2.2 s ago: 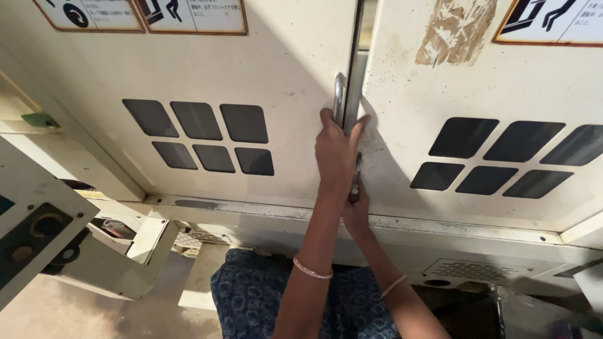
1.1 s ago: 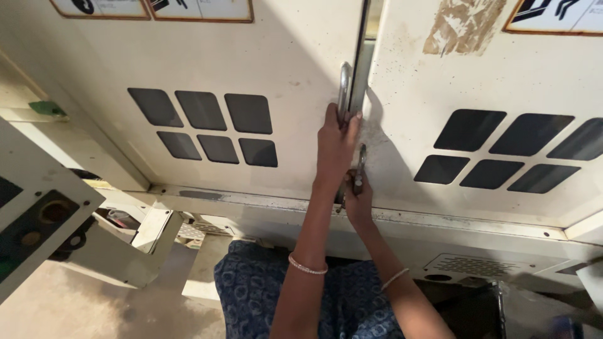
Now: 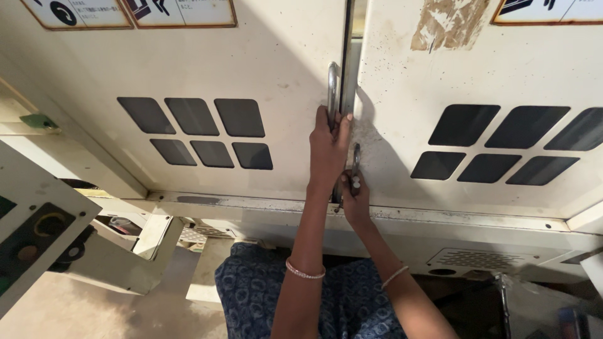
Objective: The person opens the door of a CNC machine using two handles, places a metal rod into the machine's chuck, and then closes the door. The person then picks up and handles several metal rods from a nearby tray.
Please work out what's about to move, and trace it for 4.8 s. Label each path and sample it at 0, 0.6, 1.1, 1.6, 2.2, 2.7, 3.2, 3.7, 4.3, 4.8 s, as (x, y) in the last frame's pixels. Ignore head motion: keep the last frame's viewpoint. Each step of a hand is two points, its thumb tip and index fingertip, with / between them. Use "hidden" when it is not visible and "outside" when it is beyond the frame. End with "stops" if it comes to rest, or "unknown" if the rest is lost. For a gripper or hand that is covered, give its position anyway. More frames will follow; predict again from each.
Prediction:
cream sliding door with six windows and warning labels: (232, 90) (232, 90) (232, 88) (195, 91) (135, 92) (134, 90) (141, 102) (140, 101) (146, 98) (147, 100)
cream sliding door with brown tape residue: (475, 94) (474, 93) (477, 92) (468, 91) (457, 99) (445, 103) (427, 113) (413, 114) (410, 109) (414, 104)
bunch of short metal rods: (356, 185) (355, 184) (356, 182) (363, 180) (365, 182) (368, 182) (371, 181) (361, 180) (351, 179) (348, 178)
left hand: (349, 116)/(340, 123) (347, 116)/(339, 122) (345, 111)/(339, 122) (292, 105)/(293, 114) (225, 102)/(230, 120) (225, 103)/(230, 118) (225, 100)/(231, 116) (233, 100)/(235, 110) (241, 101)/(243, 115) (240, 103)/(242, 116)

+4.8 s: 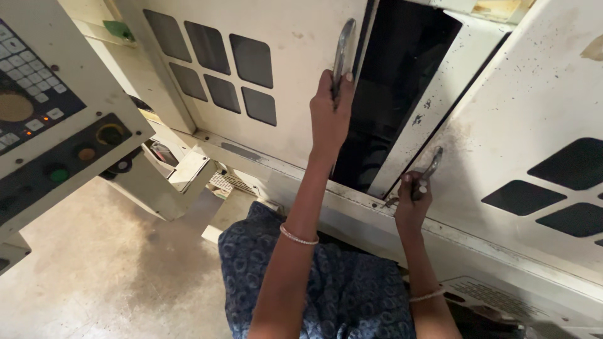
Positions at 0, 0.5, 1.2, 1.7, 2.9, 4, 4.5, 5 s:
cream sliding door with brown tape residue: (539, 130) (544, 128) (545, 127) (549, 126) (556, 124) stops
left hand: (348, 76)/(342, 90) (348, 76)/(341, 94) (345, 79)/(338, 96) (345, 79)/(339, 96) (342, 80)/(337, 97) (338, 78)/(333, 95) stops

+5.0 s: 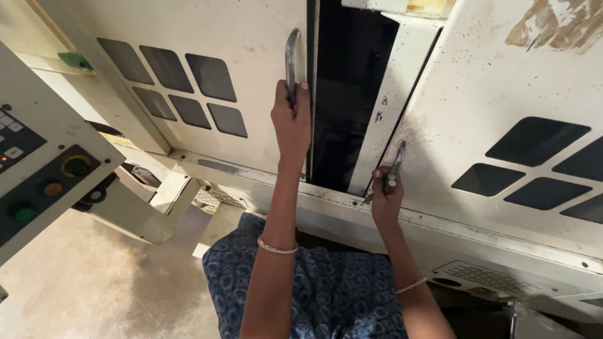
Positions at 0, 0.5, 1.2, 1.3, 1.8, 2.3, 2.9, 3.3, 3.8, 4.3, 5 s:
cream sliding door with six windows and warning labels: (210, 57) (208, 56) (208, 55) (208, 54) (208, 52) (208, 51) (208, 46) (207, 43) (207, 43) (205, 46) (196, 53)
cream sliding door with brown tape residue: (517, 105) (516, 104) (518, 103) (518, 103) (527, 103) (529, 105) (533, 105) (541, 108) (544, 107) (537, 105) (554, 134)
bunch of short metal rods: (391, 181) (390, 180) (389, 179) (389, 180) (389, 180) (390, 183) (393, 186) (397, 188) (395, 185) (391, 183) (447, 200)
left hand: (303, 84)/(299, 102) (302, 83)/(299, 101) (301, 82)/(298, 98) (301, 81)/(298, 99) (301, 83)/(299, 100) (301, 84)/(299, 101) (308, 63)/(304, 99) (314, 65)/(307, 98) (316, 68)/(303, 96) (303, 62)/(304, 97) (283, 75)/(277, 78)
right hand: (377, 171)/(376, 172) (376, 170)/(375, 171) (374, 170)/(375, 170) (374, 170)/(375, 170) (375, 171)/(375, 171) (376, 172)/(374, 173) (378, 175)/(378, 175) (382, 178)/(380, 177) (381, 176)/(381, 176) (380, 172)/(377, 173) (430, 188)/(430, 186)

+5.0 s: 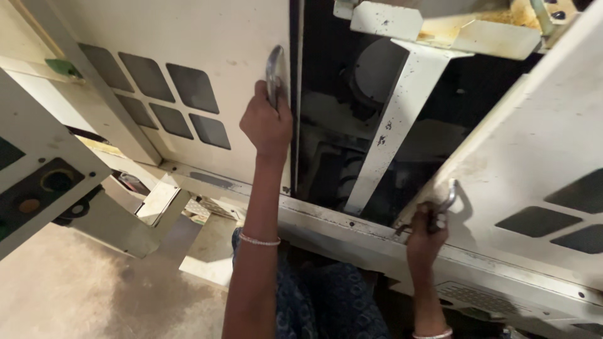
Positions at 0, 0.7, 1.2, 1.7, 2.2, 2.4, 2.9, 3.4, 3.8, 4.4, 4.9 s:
cream sliding door with six windows and warning labels: (191, 64) (156, 63) (144, 77) (130, 77) (107, 78) (100, 77) (102, 77) (106, 75) (101, 73) (97, 78) (94, 73)
cream sliding door with brown tape residue: (546, 160) (515, 224) hidden hidden hidden hidden hidden hidden hidden hidden hidden
bunch of short metal rods: (440, 221) (365, 230) (293, 129) (289, 99) (298, 109) (292, 112) (275, 111) (296, 100) (298, 99) (299, 97) (294, 97)
left hand: (280, 89)/(273, 92) (214, 66)/(220, 81) (179, 73)/(190, 90) (164, 82)/(179, 105) (137, 81)/(152, 106) (134, 80)/(149, 106) (134, 80)/(149, 104) (134, 72)/(150, 99) (131, 72)/(148, 98) (124, 73)/(143, 95) (123, 73)/(144, 95)
right hand: (423, 208)/(424, 206) (376, 204)/(365, 211) (302, 95)/(294, 97) (311, 62)/(295, 59) (311, 63)/(302, 81) (307, 72)/(299, 83) (290, 65)/(298, 78) (289, 76)/(297, 72) (284, 76)/(294, 74) (287, 75)/(291, 76) (288, 76)/(292, 69)

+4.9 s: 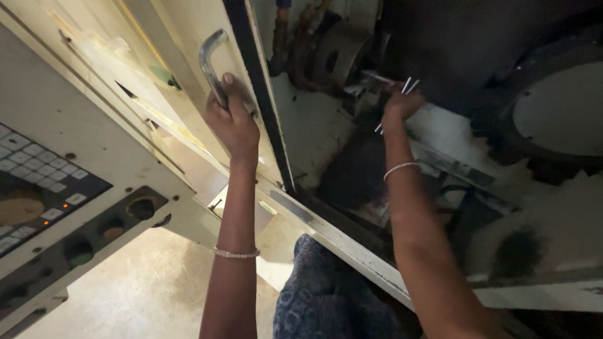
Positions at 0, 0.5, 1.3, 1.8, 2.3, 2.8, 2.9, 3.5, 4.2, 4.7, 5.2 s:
cream sliding door with six windows and warning labels: (200, 72) (203, 62) (240, 57) (326, 93) (357, 125) stops
bunch of short metal rods: (398, 104) (387, 114) outside outside outside outside outside outside outside outside outside
machined steel rod: hidden hidden hidden hidden hidden outside (522, 334) (521, 305) outside outside outside
left hand: (226, 77)/(241, 100) (229, 73)/(242, 94) (304, 99)/(307, 129) (440, 172)/(425, 185) (544, 308)/(503, 262) (529, 290)/(542, 297) (508, 286)/(519, 292) (502, 266)/(510, 264) outside outside outside
right hand: (397, 78)/(404, 71) (381, 92)/(387, 88) outside outside outside outside outside outside outside outside outside

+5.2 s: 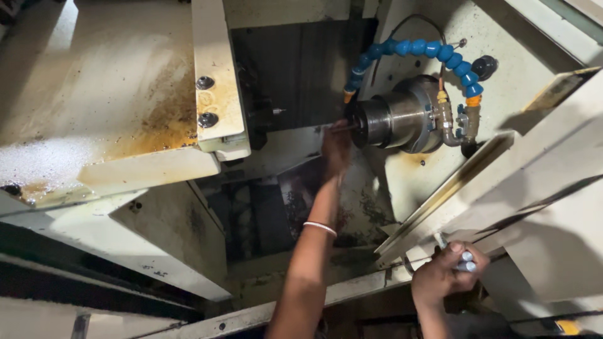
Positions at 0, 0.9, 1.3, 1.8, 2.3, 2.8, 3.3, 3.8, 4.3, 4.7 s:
cream sliding door with six windows and warning labels: (47, 318) (47, 318) (47, 318) (47, 318) outside outside outside outside stops
cream sliding door with brown tape residue: (532, 188) (525, 192) (536, 174) (499, 149) (405, 166) (310, 182) (258, 237) outside stops
bunch of short metal rods: (462, 260) (465, 267) (453, 262) (407, 252) (320, 254) (248, 259) (255, 246) outside outside outside
left hand: (324, 120)/(342, 111) (327, 125)/(339, 116) (329, 120)/(339, 118) (326, 190)/(324, 182) (111, 305)/(75, 295) (130, 281)/(118, 252) (147, 297)/(129, 245) outside outside outside
right hand: (459, 245)/(459, 250) (461, 249)/(450, 256) (447, 246)/(447, 251) (399, 238)/(402, 243) (308, 244)/(316, 244) (231, 250)/(245, 251) (233, 236)/(249, 239) outside/(169, 329) outside outside

